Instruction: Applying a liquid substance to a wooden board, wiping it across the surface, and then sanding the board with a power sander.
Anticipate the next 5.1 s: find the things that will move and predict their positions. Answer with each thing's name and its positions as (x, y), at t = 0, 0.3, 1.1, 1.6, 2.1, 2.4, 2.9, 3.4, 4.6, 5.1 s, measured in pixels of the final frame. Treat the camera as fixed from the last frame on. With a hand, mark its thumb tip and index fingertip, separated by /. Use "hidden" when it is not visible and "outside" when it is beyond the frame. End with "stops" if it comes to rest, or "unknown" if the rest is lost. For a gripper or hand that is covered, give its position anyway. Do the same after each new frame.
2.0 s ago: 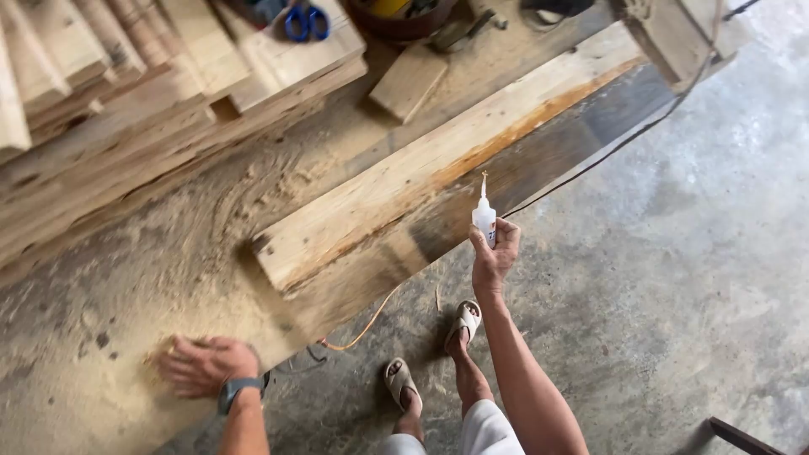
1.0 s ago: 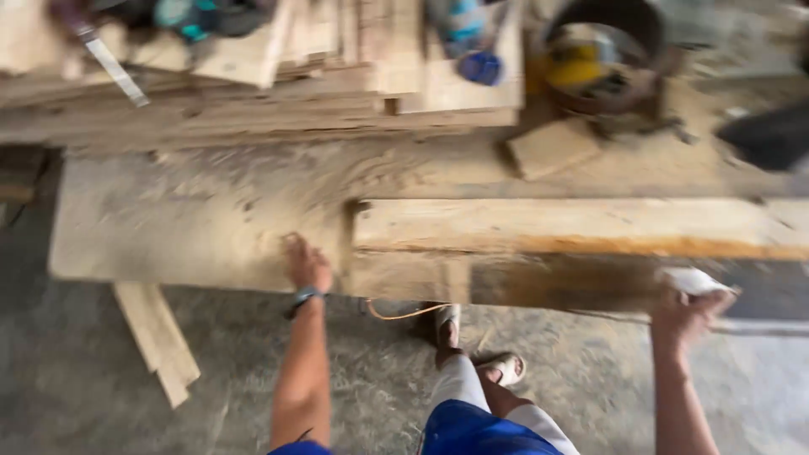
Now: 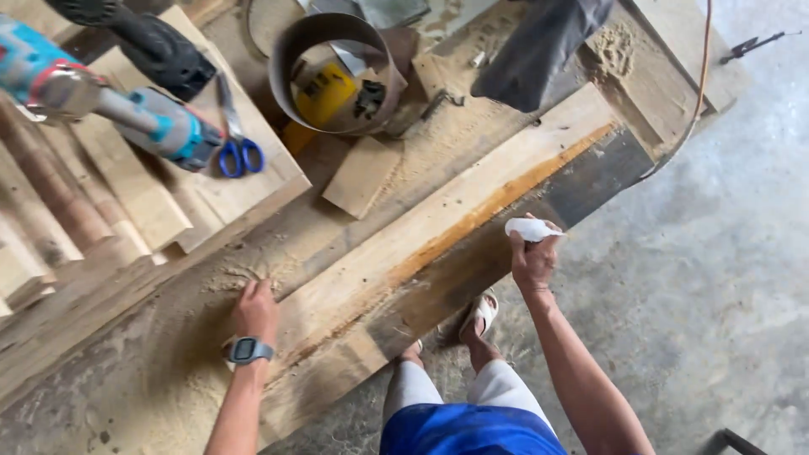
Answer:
small white glue bottle: (531, 230) (606, 182) (619, 147) (612, 150) (611, 151) (610, 150) (615, 149) (618, 149) (609, 150) (584, 213)
left hand: (268, 291)/(271, 285) (289, 277)/(290, 272) (494, 209)/(503, 190) (525, 226)/(510, 198) (493, 251)/(460, 229) (525, 223)/(489, 201) (524, 225)/(487, 204) (587, 192)/(560, 161) (527, 224)/(488, 208) (476, 267)/(443, 245)
right hand: (510, 229)/(543, 224) (582, 181)/(619, 172) (605, 146)/(629, 139) (598, 150)/(631, 141) (596, 152)/(632, 142) (597, 152)/(630, 142) (600, 149)/(627, 143) (602, 148)/(629, 141) (594, 150)/(641, 144) (569, 221)/(585, 208)

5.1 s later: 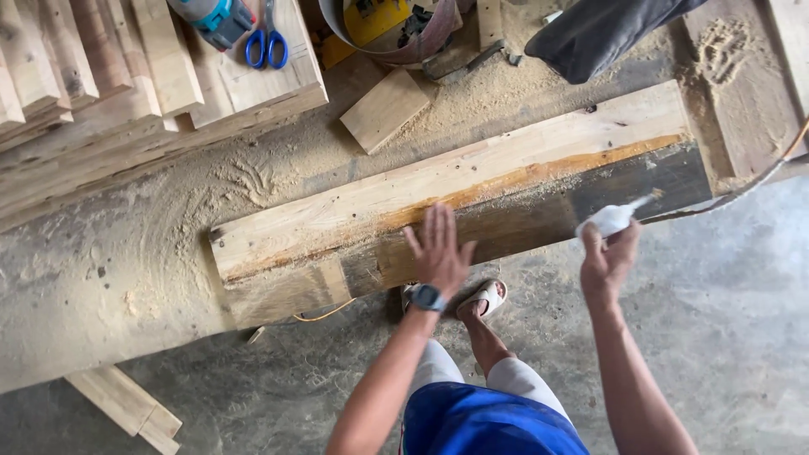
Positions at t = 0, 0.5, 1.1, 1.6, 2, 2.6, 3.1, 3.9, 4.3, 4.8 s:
small white glue bottle: (611, 220) (580, 226) (581, 219) (579, 220) (574, 222) (563, 223) (552, 227) (534, 233) (524, 236) (514, 238)
left hand: (475, 238)/(451, 206) (290, 196)/(253, 181) (298, 193)/(250, 168) (299, 189)/(249, 166) stops
right hand: (590, 222)/(615, 215) (582, 224)/(590, 225) (581, 212)/(589, 217) (579, 213)/(589, 218) (573, 215)/(581, 219) (562, 219)/(572, 221) (552, 224)/(563, 226) (533, 229)/(545, 230) (520, 232)/(535, 233) (508, 237)/(523, 236)

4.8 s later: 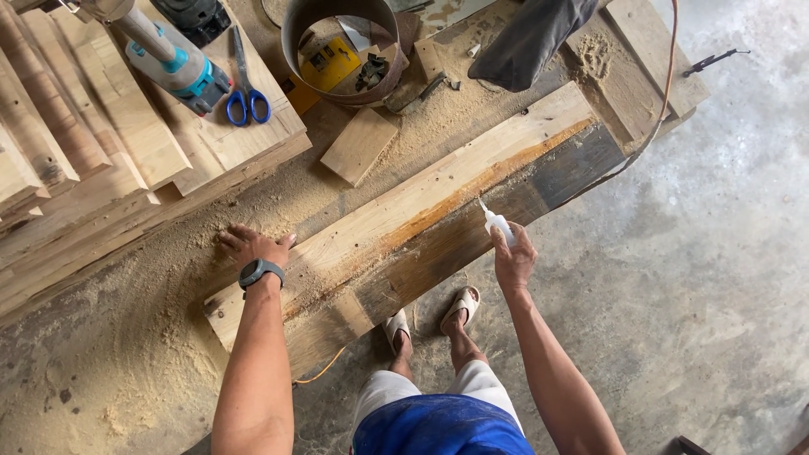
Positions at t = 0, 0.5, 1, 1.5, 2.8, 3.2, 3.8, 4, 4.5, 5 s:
small white glue bottle: (498, 226) (516, 214) (531, 206) (559, 190) (595, 207) (630, 222) (619, 215) (626, 214) (641, 214) (628, 207)
left hand: (291, 234)/(232, 225) (290, 236)/(230, 226) (291, 234)/(225, 226) (287, 240)/(260, 248) (544, 145)/(549, 139) (557, 130)/(571, 117) (577, 162)/(569, 131) (564, 176)/(549, 147) (597, 145)/(583, 112) (562, 178)/(540, 147)
right hand: (494, 226)/(504, 223) (515, 211)/(523, 211) (532, 201)/(538, 203) (546, 196)/(566, 189) (584, 215)/(600, 205) (627, 232)/(638, 220) (614, 224)/(622, 211) (622, 223)/(630, 210) (635, 225)/(642, 212) (623, 218)/(631, 207)

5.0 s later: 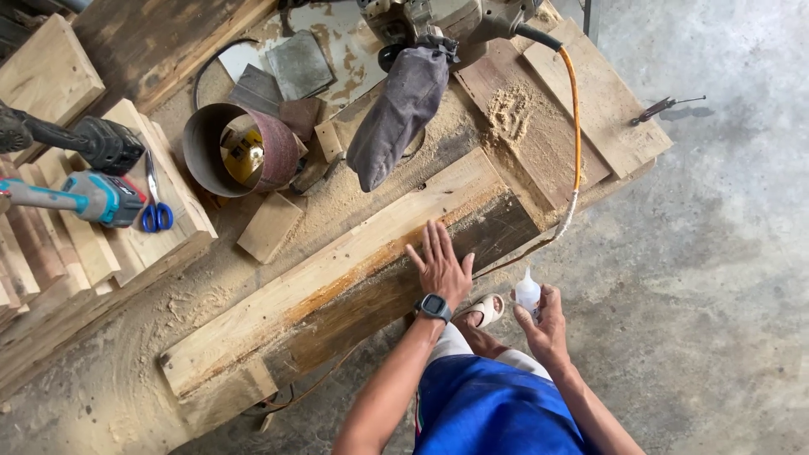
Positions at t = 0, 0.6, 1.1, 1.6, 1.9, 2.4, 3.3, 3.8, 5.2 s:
small white glue bottle: (527, 294) (534, 309) (518, 247) (510, 231) (508, 229) (510, 229) (502, 234) (493, 237) (476, 248)
left hand: (471, 251)/(438, 222) (498, 231)/(469, 201) (296, 331)/(261, 336) (220, 370)/(199, 388) (224, 365)/(199, 383) (228, 359)/(201, 380) (225, 357)/(198, 379) (228, 356)/(200, 378) (219, 362)/(195, 379)
right hand: (516, 308)/(533, 293) (521, 322)/(536, 306) (513, 252)/(518, 246) (503, 231)/(513, 235) (501, 230)/(510, 236) (502, 229)/(517, 236) (494, 235)/(511, 239) (484, 241)/(501, 243) (467, 252)/(485, 246)

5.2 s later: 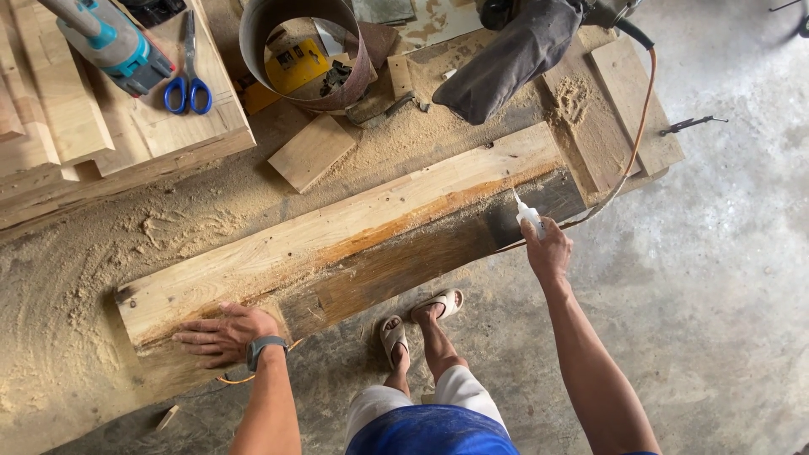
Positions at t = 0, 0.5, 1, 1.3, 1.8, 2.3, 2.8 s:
small white glue bottle: (528, 219) (520, 222) (511, 227) (506, 227) (564, 209) (488, 189) (256, 220)
left hand: (223, 306)/(183, 326) (223, 306)/(183, 325) (222, 305)/(182, 325) (224, 305)/(183, 325) (224, 308)/(180, 328) (277, 341)/(246, 331) outside/(391, 449)
right hand: (523, 220)/(535, 219) (515, 224)/(527, 222) (505, 229)/(517, 225) (503, 231)/(514, 226) (562, 210)/(567, 218) (470, 196)/(484, 177) (251, 238)/(245, 208)

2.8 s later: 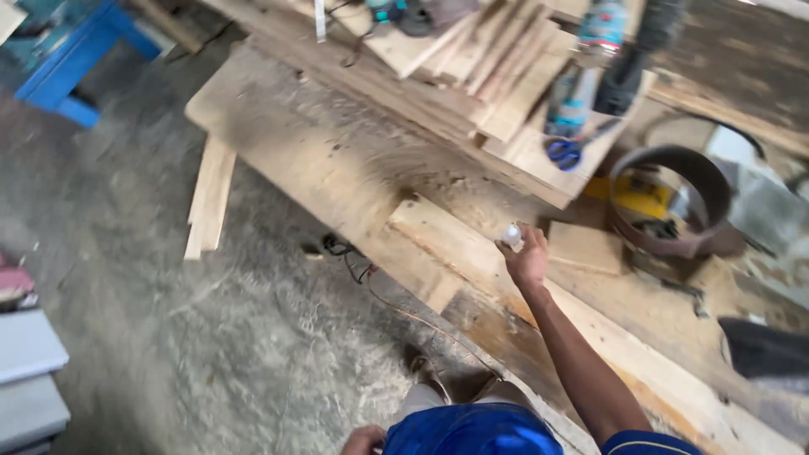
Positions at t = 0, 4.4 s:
left hand: (386, 437)/(392, 438) (163, 90)/(169, 87)
right hand: (497, 241)/(516, 225) (236, 114)/(257, 103)

